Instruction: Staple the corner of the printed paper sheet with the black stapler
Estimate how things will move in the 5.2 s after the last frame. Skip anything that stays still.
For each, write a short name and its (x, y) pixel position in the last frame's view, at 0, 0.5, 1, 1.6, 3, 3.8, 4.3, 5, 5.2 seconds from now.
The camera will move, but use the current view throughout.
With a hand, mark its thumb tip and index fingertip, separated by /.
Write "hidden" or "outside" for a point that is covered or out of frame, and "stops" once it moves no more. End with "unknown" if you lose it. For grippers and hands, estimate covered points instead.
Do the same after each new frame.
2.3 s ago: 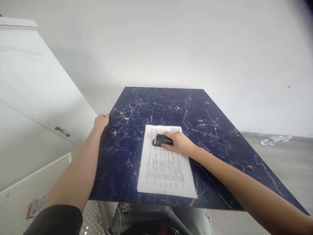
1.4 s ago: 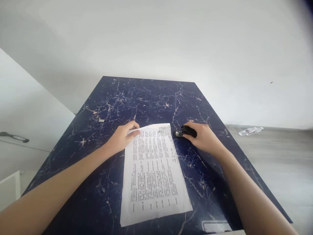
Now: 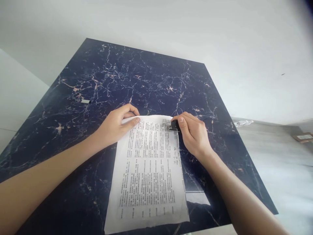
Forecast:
black stapler: (176, 125) (173, 125) (171, 125) (170, 125) (166, 127) (191, 121) (192, 120) (172, 126) (209, 110)
printed paper sheet: (149, 167) (148, 168) (149, 167) (149, 167) (150, 168) (153, 166) (155, 167) (156, 158) (156, 159)
left hand: (139, 119)/(138, 118) (140, 121)/(139, 118) (140, 120)/(139, 118) (140, 120)/(139, 118) (141, 121)/(140, 118) (138, 120)/(140, 115) (146, 137)/(152, 130) (149, 148)/(153, 121) (148, 145)/(152, 123)
right hand: (180, 118)/(173, 125) (177, 118)/(171, 127) (175, 120)/(169, 127) (173, 120)/(169, 127) (167, 123)/(168, 130) (189, 124)/(190, 117) (192, 126)/(192, 116) (184, 130)/(183, 123) (205, 122)/(210, 113)

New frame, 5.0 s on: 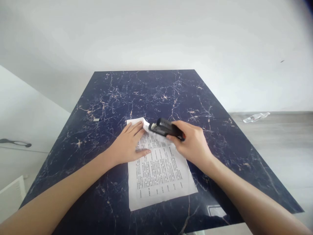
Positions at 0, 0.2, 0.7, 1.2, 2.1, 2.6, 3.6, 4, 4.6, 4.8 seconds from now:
black stapler: (167, 129) (191, 112) (182, 115) (184, 116) stops
printed paper sheet: (157, 161) (158, 161) (150, 163) (150, 162) (147, 162) (142, 170) (142, 171) (142, 171) (140, 174) (140, 173)
left hand: (150, 152)/(151, 128) (149, 150)/(151, 130) (147, 145)/(153, 132) (146, 146)/(155, 133) (146, 142)/(145, 130) (139, 139)/(144, 145) (139, 139)/(142, 146) (143, 141)/(143, 147) (141, 139)/(144, 147) (141, 139)/(145, 145)
right hand: (176, 132)/(174, 125) (190, 122)/(193, 114) (185, 122)/(188, 117) (186, 119)/(188, 113) (170, 135)/(167, 136) (155, 167)/(157, 169) (153, 184)/(155, 183) (149, 160)/(145, 139) (157, 156)/(147, 154) (160, 154)/(150, 154)

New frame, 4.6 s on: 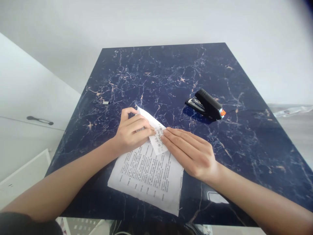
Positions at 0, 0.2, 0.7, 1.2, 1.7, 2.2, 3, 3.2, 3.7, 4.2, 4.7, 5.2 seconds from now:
black stapler: (206, 106) (206, 106) (205, 98) (215, 97) (168, 122) (168, 122) (167, 113) (168, 116) (167, 115) (165, 119) (167, 125) (167, 119)
printed paper sheet: (150, 162) (150, 161) (158, 151) (168, 144) (172, 141) stops
left hand: (152, 126)/(155, 135) (152, 126)/(156, 133) (154, 131)/(160, 131) (159, 140)/(168, 124) (158, 141)/(159, 109) (156, 142)/(160, 110) (137, 104)/(146, 107) (144, 109)/(149, 109) (140, 110)/(144, 112) (142, 125)/(134, 109) (172, 159)/(164, 134) (109, 100)/(112, 98)
right hand: (170, 146)/(159, 144) (174, 144)/(163, 144) (199, 108)/(193, 97) (217, 101)/(219, 94) (171, 129)/(168, 118) (184, 120)/(175, 117) (188, 126)/(169, 124) (185, 132)/(165, 133) (184, 130)/(167, 125) (170, 134)/(170, 126) (165, 149)/(156, 136) (236, 94)/(228, 91)

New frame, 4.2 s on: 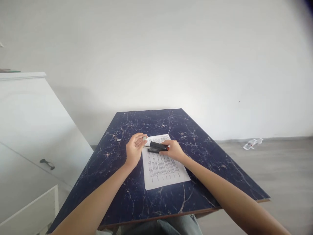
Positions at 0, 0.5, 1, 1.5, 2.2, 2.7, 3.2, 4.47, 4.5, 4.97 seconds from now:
left hand: (147, 139)/(143, 135) (160, 152)/(156, 144) (131, 134)/(131, 133) (118, 140)/(121, 138) (127, 143)/(129, 142) (132, 140)/(135, 140) (149, 147)/(150, 143) (146, 150)/(148, 147) (147, 150)/(150, 147) (152, 149)/(152, 147)
right hand: (161, 153)/(160, 148) (157, 153)/(152, 146) (184, 129)/(182, 128) (192, 133)/(191, 131) (189, 130)/(188, 131) (161, 147)/(159, 145) (160, 151)/(162, 150) (161, 153)/(164, 150) stops

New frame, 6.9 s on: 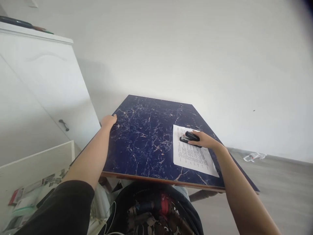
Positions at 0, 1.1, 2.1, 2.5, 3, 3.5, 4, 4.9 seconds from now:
black stapler: (191, 138) (138, 130) (138, 130) (138, 130) (138, 130) (138, 130) (136, 128) (175, 123)
printed paper sheet: (191, 148) (135, 139) stops
right hand: (187, 142)/(186, 138) (185, 123)/(184, 124) (157, 113)/(158, 115) (201, 122)/(207, 130) (183, 129)/(192, 132) (167, 129)/(176, 131) (134, 134)/(134, 127) (174, 127)/(173, 124)

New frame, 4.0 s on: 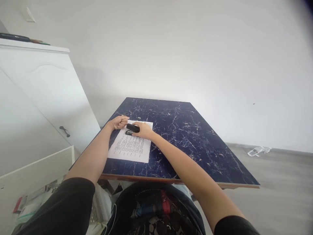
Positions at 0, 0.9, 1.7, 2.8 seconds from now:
black stapler: (133, 129) (172, 122) (179, 127) (174, 127)
printed paper sheet: (133, 140) (133, 140) (156, 140) (155, 139)
left hand: (129, 117)/(120, 119) (149, 119)/(147, 121) (151, 123)/(152, 122) (151, 121)/(151, 120)
right hand: (132, 135)/(132, 128) (171, 126)/(170, 123) (178, 130)/(177, 128) (175, 118)/(173, 125)

